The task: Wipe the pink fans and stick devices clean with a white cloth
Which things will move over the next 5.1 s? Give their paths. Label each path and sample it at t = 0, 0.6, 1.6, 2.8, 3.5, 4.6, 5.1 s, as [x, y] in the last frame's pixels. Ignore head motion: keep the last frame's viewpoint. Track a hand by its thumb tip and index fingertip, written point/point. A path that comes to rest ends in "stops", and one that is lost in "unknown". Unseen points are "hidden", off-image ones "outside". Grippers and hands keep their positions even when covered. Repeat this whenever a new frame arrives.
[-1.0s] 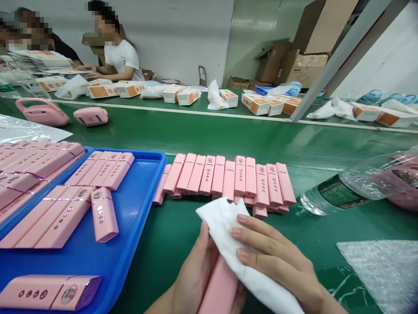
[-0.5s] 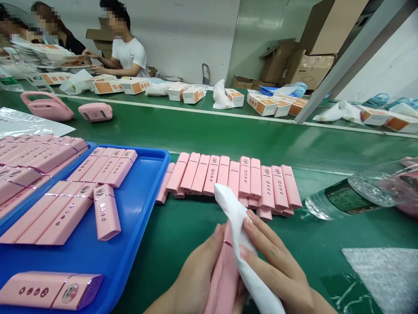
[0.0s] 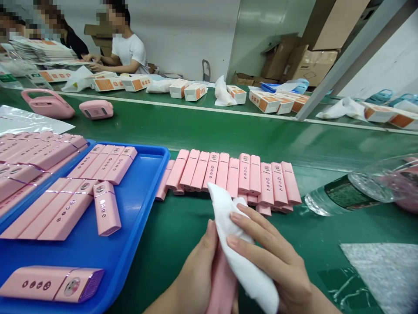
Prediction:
white cloth: [240, 249] [278, 237] [243, 235] [251, 246] [244, 243] [258, 245] [249, 246]
pink stick device: [223, 279] [227, 261] [229, 273] [232, 282] [232, 278] hidden [230, 283]
left hand: [213, 217]/[250, 221] [207, 212]/[248, 233] [236, 219]/[251, 241] [238, 232]/[253, 242] [221, 219]/[258, 234] unknown
right hand: [243, 260]/[230, 239] [279, 230]/[268, 221] [243, 254]/[227, 229] [251, 259]/[238, 241] [246, 265]/[233, 236] [261, 265]/[250, 251] [255, 272]/[242, 241]

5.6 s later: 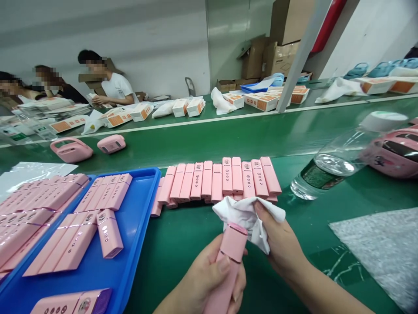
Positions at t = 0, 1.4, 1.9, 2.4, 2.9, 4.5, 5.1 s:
white cloth: [250, 218] hidden hidden hidden [258, 221] hidden [262, 230]
pink stick device: [226, 269] [160, 180] [158, 186] stops
pink stick device: [109, 233] [109, 233] [112, 240] [156, 210] [228, 238] [225, 250] [226, 248]
left hand: [226, 255]/[245, 252] [165, 179]/[161, 177] [117, 223]/[107, 226] [156, 202]/[150, 191] [203, 212]/[242, 215] [209, 224]/[239, 230] [233, 243]/[242, 230]

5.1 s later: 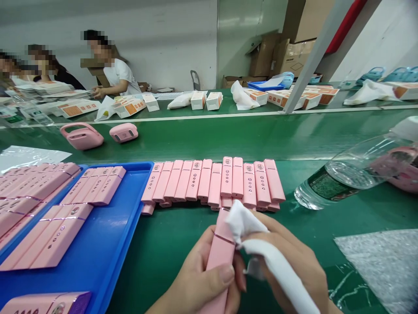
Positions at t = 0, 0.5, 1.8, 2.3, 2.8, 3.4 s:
white cloth: [265, 249] [271, 232] [245, 236] [251, 241] [262, 224] [245, 241]
pink stick device: [219, 262] [228, 259] [222, 267] [214, 258] [207, 256] [225, 278]
left hand: [229, 262]/[240, 243] [224, 236]/[246, 254] [213, 224]/[242, 255] [191, 217]/[227, 238] [208, 224]/[221, 244] [232, 235]/[245, 255]
right hand: [245, 244]/[240, 232] [272, 221]/[252, 197] [234, 241]/[221, 220] [234, 245]/[221, 233] [255, 218]/[241, 205] [235, 247]/[229, 210]

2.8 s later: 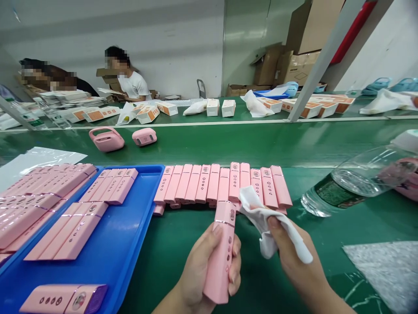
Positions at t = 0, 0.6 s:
white cloth: [271, 225] [256, 240]
pink stick device: [221, 251] [237, 273]
left hand: [220, 222]/[232, 242] [243, 233]/[255, 254]
right hand: [265, 219]/[251, 207] [247, 244]/[240, 211]

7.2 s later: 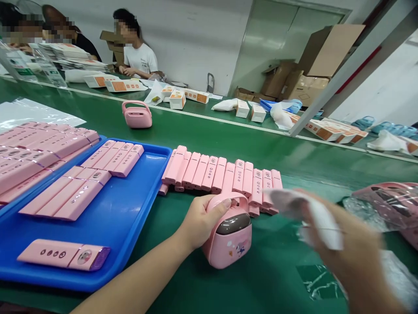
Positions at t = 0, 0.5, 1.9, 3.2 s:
white cloth: [310, 216] [252, 227] [269, 221] [211, 205]
pink rounded device with handle: [228, 232] [224, 229] [243, 242] hidden
left hand: [232, 200]/[238, 206] [219, 188]/[235, 205] [250, 251]/[252, 240] unknown
right hand: [287, 222]/[280, 202] [239, 240]/[240, 209] [254, 208]/[262, 229] [179, 263]/[174, 229]

